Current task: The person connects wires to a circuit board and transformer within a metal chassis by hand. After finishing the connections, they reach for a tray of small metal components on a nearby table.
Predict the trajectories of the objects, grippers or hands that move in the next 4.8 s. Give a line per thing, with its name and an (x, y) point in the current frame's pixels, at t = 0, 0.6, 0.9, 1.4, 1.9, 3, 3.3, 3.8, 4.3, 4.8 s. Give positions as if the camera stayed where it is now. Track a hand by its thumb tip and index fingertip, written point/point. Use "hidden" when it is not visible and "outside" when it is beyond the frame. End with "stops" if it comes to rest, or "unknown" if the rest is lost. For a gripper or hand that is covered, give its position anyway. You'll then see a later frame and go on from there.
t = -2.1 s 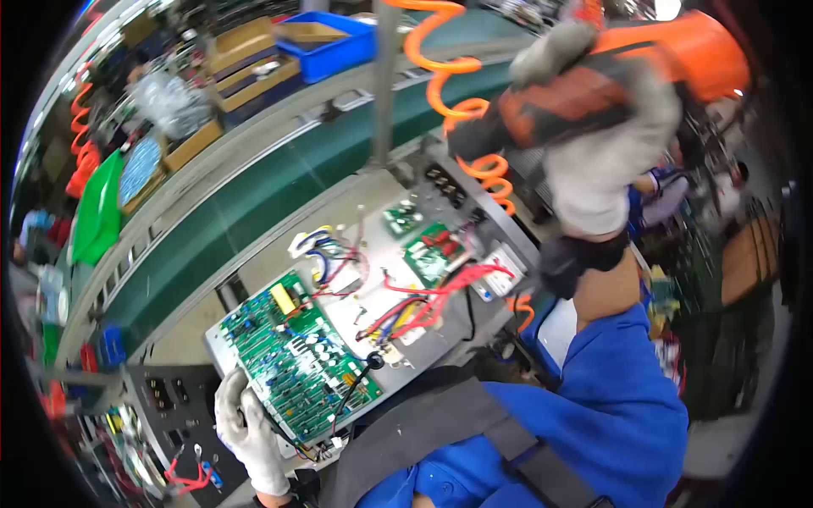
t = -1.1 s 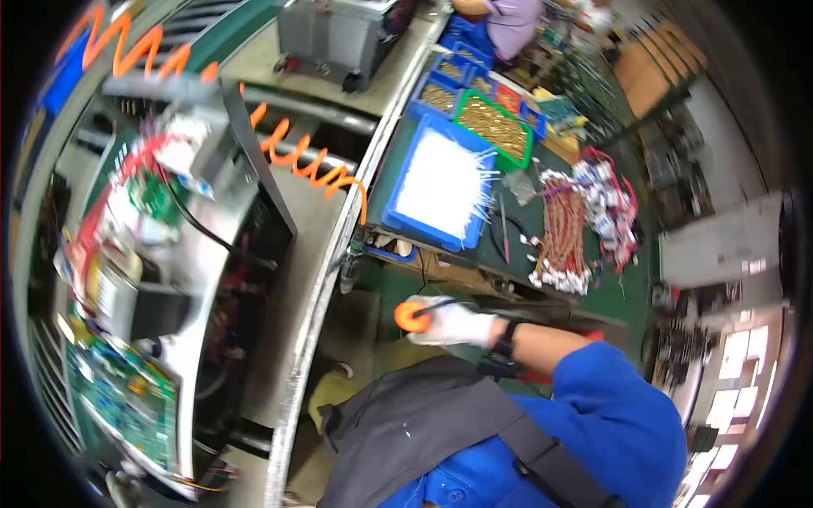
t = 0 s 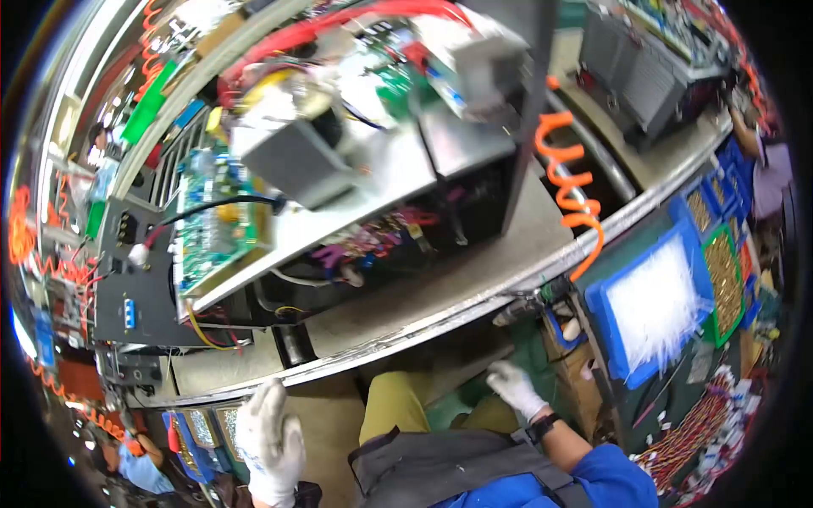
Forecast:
bundle of thick red wires: (318, 28) (318, 28) outside outside outside outside stops
black wire: (429, 152) (429, 152) (429, 152) (386, 48) outside (333, 15) hidden hidden hidden hidden
grey wire: hidden hidden hidden outside outside (324, 0) (319, 12) outside (418, 13) (417, 15)
left hand: (278, 421)/(276, 390) (58, 225)/(62, 198) (82, 126)/(94, 73) (366, 123)/(377, 118) (286, 6)/(306, 3) (288, 74)/(302, 54) (287, 47)/(288, 54) (289, 91)/(280, 44) (285, 94)/(279, 47) (264, 102)/(250, 51)
right hand: (490, 379)/(491, 365) outside outside outside outside (409, 10)/(400, 15) (352, 5)/outside (352, 23)/(361, 27) (373, 41)/(372, 42) (376, 51)/(375, 49)

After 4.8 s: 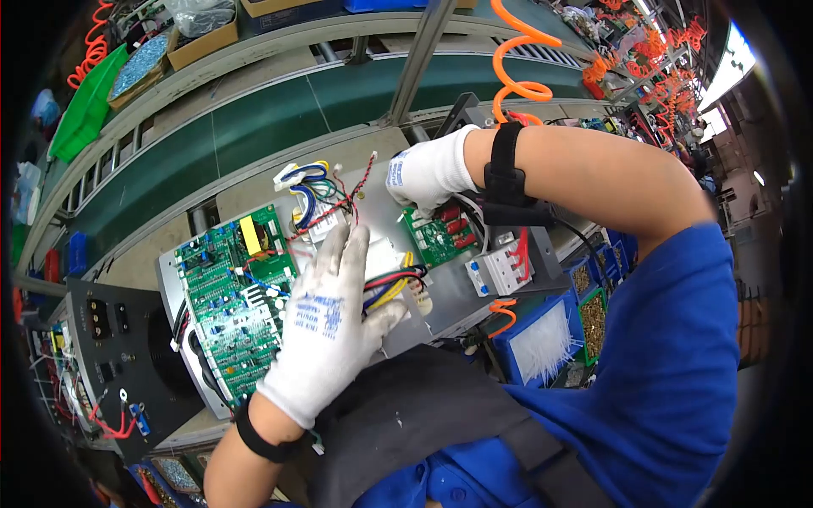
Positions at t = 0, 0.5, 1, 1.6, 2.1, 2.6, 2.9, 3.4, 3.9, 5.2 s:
red and black wires with wide white connector: (391, 276) (391, 276) (412, 329) (440, 370) (462, 289) (521, 275) (504, 268) (505, 299) (539, 352) (552, 209)
yellow and blue transformer wires: (386, 293) (386, 293) (386, 293) (332, 282) (264, 315) (264, 315) hidden hidden hidden hidden
left hand: (390, 305)/(361, 230) (371, 302)/(358, 264) (386, 423)/(387, 385) (330, 318)/(326, 276) (190, 359)/(202, 359) (488, 231)/(488, 171) (489, 317)/(471, 282) (474, 278)/(484, 249) (517, 323)/(524, 289) (517, 223)/(505, 201)
right hand: (428, 215)/(420, 201) (440, 216)/(420, 190) (471, 300)/(447, 262) (488, 300)/(436, 258) (480, 246)/(468, 274) (502, 280)/(465, 262) (510, 191)/(504, 148) (530, 370)/(482, 275) (574, 405)/(512, 378) (578, 183)/(529, 180)

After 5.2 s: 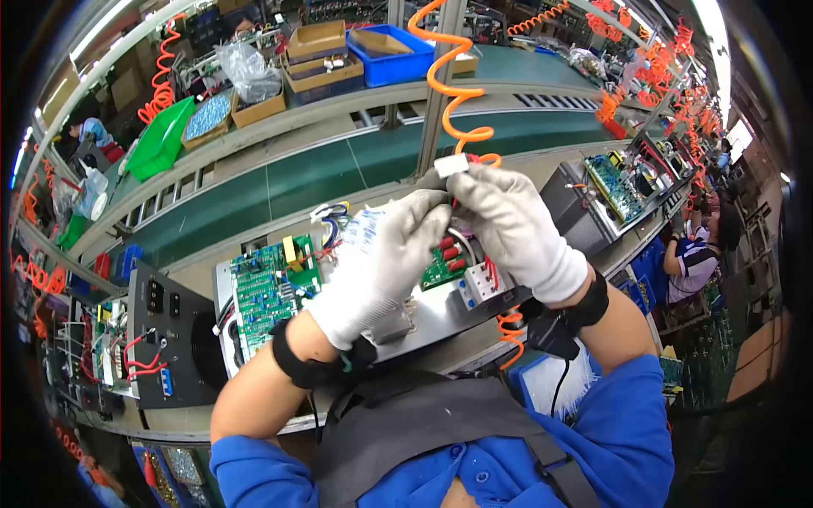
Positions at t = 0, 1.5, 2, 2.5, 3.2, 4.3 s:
red and black wires with wide white connector: (453, 201) (434, 284) (433, 287) (432, 286) hidden hidden
yellow and blue transformer wires: hidden (302, 304) (310, 313) (300, 303) (263, 271) (281, 310)
left hand: (439, 217)/(440, 208) (254, 318)/(273, 314) (266, 329)/(278, 323) (254, 321)/(274, 317) (267, 314)/(283, 279) (269, 342)/(266, 330)
right hand: (460, 178)/(433, 184) (416, 242)/(422, 264) (416, 243)/(422, 264) (413, 239)/(421, 264) (303, 301)/(310, 293) (309, 316)/(324, 291)

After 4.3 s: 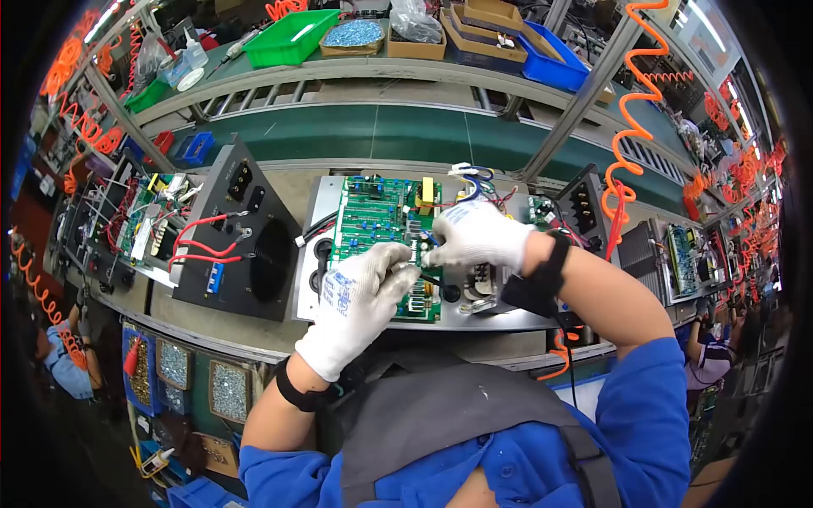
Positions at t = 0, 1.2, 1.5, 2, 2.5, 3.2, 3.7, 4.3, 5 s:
yellow and blue transformer wires: (432, 244) (495, 262) (497, 265) (501, 254) stops
black sleeved cable: (429, 281) (429, 281) (429, 281) (429, 281) (444, 249) (457, 242) (445, 251) stops
left hand: (410, 273)/(406, 259) (341, 272)/(332, 240) (347, 281)/(337, 249) (349, 281)/(341, 251) (424, 240)/(429, 226) (409, 228)/(412, 212) (358, 284)/(356, 262) (355, 290)/(355, 272) (359, 291)/(360, 276)
right hand: (435, 261)/(453, 242) (441, 225)/(459, 228) (440, 225)/(457, 229) (433, 221)/(454, 220) (437, 243)/(426, 239) (467, 213)/(460, 202) (441, 231)/(448, 223) (435, 230)/(449, 227) (446, 222)/(445, 218)

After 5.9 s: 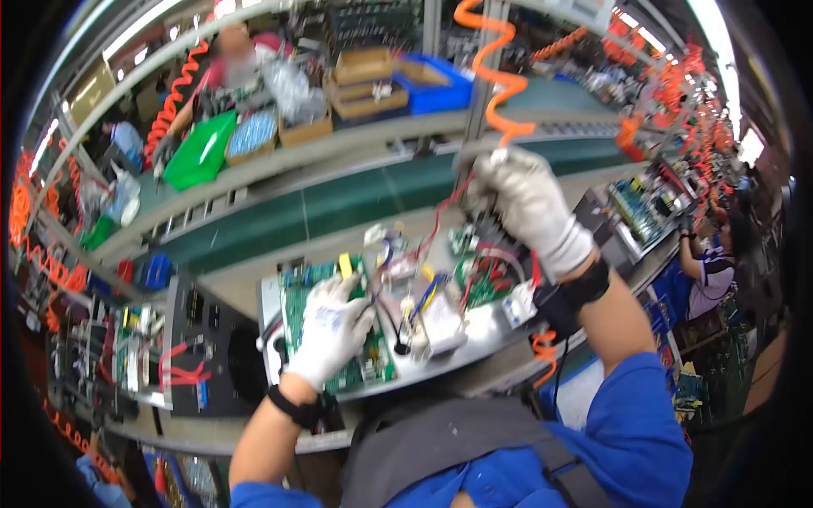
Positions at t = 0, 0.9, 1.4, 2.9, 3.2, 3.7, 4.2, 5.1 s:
twisted red and black wire with white plug: (441, 213) (426, 244) (426, 244) (386, 203) (389, 199) (409, 257) (432, 231) (421, 261)
left hand: (367, 316)/(365, 296) (343, 302)/(339, 272) (332, 360)/(326, 328) (333, 275)/(333, 249) (375, 222)/(374, 225) (390, 262)/(400, 254) (421, 239)/(427, 244) (320, 292)/(320, 274)
right hand: (485, 167)/(473, 163) (459, 233)/(463, 226) (454, 235)/(464, 231) (410, 188)/(407, 182) (449, 192)/(436, 171) (498, 244)/(493, 234) (459, 238)/(446, 227) (445, 207)/(442, 206)

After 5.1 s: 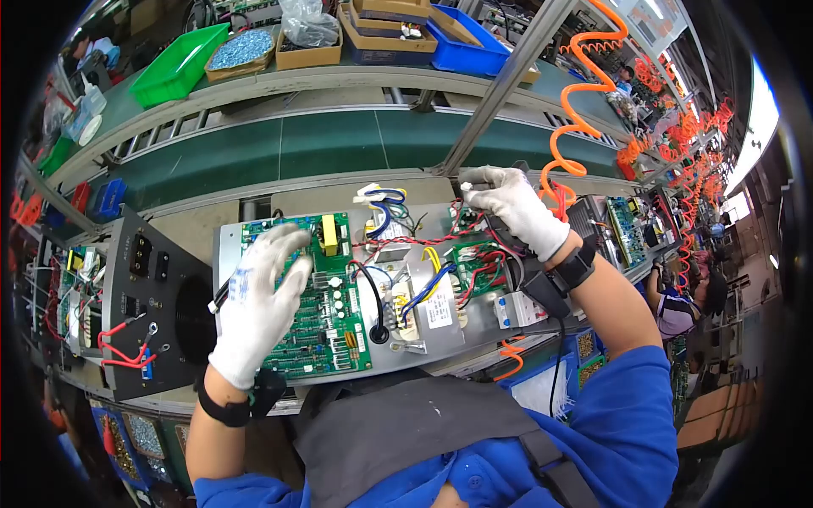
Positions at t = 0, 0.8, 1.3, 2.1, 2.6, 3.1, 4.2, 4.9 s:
twisted red and black wire with white plug: (426, 241) (427, 246) (432, 249) (426, 267) (407, 258) hidden hidden hidden
blue and yellow wire harness with white plugs: (382, 207) (382, 207) (382, 207) (382, 207) (383, 209) (332, 280) (326, 305) (325, 317)
left hand: (301, 267)/(303, 242) (379, 247)/(367, 243) (303, 268)/(304, 264) (280, 337)/(277, 317) (284, 336)/(282, 327) (300, 297)/(313, 279) (308, 323)/(307, 311) (312, 345)/(308, 334)
right hand: (467, 184)/(461, 182) (472, 236)/(471, 228) (482, 226)/(484, 216) (478, 224)/(478, 216) (380, 191)/(400, 193) (328, 296)/(338, 280) (340, 298)/(327, 272) (329, 321)/(319, 299)

